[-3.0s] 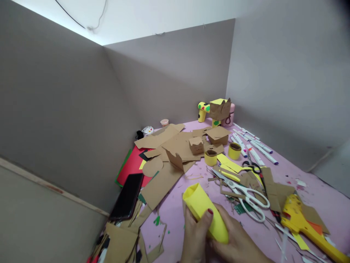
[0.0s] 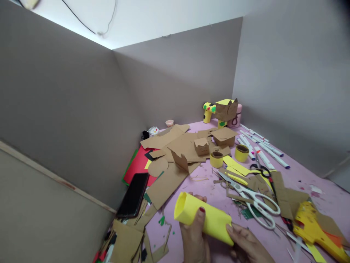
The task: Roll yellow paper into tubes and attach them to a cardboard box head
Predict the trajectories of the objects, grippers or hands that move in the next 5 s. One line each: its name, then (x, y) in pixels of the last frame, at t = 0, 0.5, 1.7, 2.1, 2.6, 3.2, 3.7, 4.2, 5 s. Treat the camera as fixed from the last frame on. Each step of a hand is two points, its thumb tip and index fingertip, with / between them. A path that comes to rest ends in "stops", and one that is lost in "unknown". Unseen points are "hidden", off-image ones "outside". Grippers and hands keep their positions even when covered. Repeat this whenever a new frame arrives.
long yellow paper tube: (203, 218) (217, 227) (220, 227) (221, 228) (223, 231) (220, 229) (222, 226) (223, 227) (219, 221)
left hand: (200, 207)/(190, 195) (234, 225)/(222, 214) (231, 230)/(227, 218) (237, 236)/(227, 219) (236, 237)/(231, 222) (235, 238)/(227, 224) (230, 223)/(227, 219) (232, 228)/(227, 214) (236, 228)/(224, 218)
right hand: (223, 225)/(217, 234) (228, 226)/(220, 216) (227, 238)/(226, 248) (229, 247)/(225, 258) (233, 244)/(232, 258) (226, 227)/(222, 236) (220, 247)/(205, 206) (220, 240)/(221, 244) (226, 221)/(212, 200)

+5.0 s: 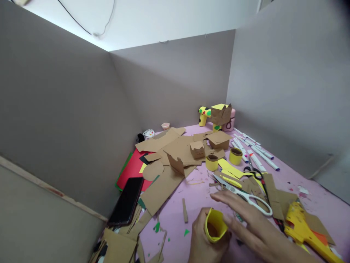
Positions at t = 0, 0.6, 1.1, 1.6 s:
left hand: (232, 231)/(221, 222) (227, 229)/(220, 218) (229, 229)/(221, 218) (237, 249)/(221, 205)
right hand: (223, 225)/(208, 204) (211, 205)/(211, 213) (213, 207)/(215, 212) (231, 220)/(230, 224)

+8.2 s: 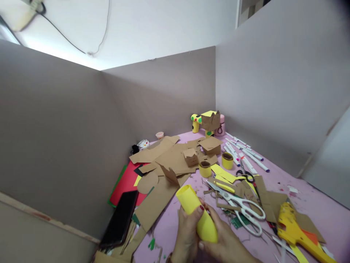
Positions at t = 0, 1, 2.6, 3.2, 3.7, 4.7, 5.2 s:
long yellow paper tube: (197, 214) (192, 209) (182, 206) (148, 205) (137, 210) (128, 207) (136, 203)
short yellow cardboard ring: (205, 169) (205, 169) (204, 169) (188, 198) stops
folded cardboard piece with pointed ears: (169, 175) (169, 175) (169, 175) (169, 175) (166, 173) (164, 149) (164, 149)
left hand: (203, 205)/(201, 202) (199, 201)/(196, 195) (187, 208)/(191, 204) (146, 197)/(145, 188) (130, 201)/(132, 192) (118, 202)/(123, 192) (128, 197)/(132, 189)
right hand: (200, 245)/(199, 200) (206, 226)/(203, 194) (204, 171)/(203, 157) (192, 206)/(184, 191) (171, 172)/(173, 174) (196, 221)/(186, 212) (222, 184)/(213, 180)

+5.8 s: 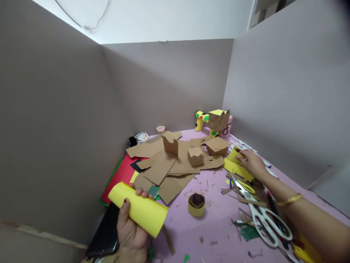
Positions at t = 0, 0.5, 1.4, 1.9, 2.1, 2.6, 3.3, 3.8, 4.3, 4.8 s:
long yellow paper tube: (138, 209) (140, 208) (143, 208) (146, 207) (147, 207) (146, 209) (149, 206) stops
short yellow cardboard ring: (196, 205) (196, 205) (196, 205) (213, 201) (201, 203) (192, 208) (192, 208) (192, 208) (196, 179) (194, 179)
short yellow cardboard ring: (235, 156) (200, 177) (195, 181) (195, 181) (195, 181) (195, 182) (214, 186) (213, 207) stops
left hand: (130, 198)/(132, 188) (132, 198)/(134, 187) (136, 197)/(138, 187) (139, 196)/(140, 186) (140, 195)/(141, 186) (138, 196)/(140, 187) (143, 196)/(144, 186) stops
right hand: (235, 155)/(235, 156) (204, 178)/(203, 181) (203, 211)/(199, 209) (217, 202)/(216, 208) (204, 205)/(203, 209) (202, 185)/(197, 181) (222, 193)/(220, 197) (214, 210)/(210, 201) (198, 181)/(200, 182) (196, 179)/(199, 180)

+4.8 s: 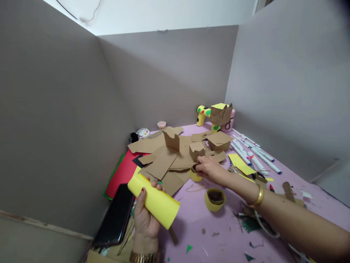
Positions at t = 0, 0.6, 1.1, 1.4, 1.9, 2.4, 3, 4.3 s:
small cardboard box head: (197, 150) (197, 150) (197, 150) (197, 150) (197, 150) (197, 150) (197, 150) (200, 143)
left hand: (147, 189)/(147, 179) (148, 187)/(149, 179) (149, 187)/(150, 180) (149, 187)/(150, 180) (149, 188)/(150, 181) (149, 188)/(150, 181) (149, 187)/(150, 180) (154, 187)/(154, 180)
right hand: (198, 174)/(200, 175) (205, 176)/(203, 174) (205, 177)/(202, 175) (205, 178)/(202, 175) (203, 178)/(192, 172) (200, 176)/(197, 172) (201, 177)/(198, 177) (202, 151)/(197, 135)

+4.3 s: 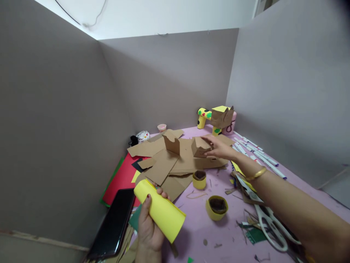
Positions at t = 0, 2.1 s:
long yellow paper tube: (160, 210) (191, 169)
small cardboard box head: (201, 147) (227, 202)
left hand: (153, 195)/(154, 187) (185, 154)/(188, 154)
right hand: (203, 155)/(199, 139) (240, 211)/(222, 182)

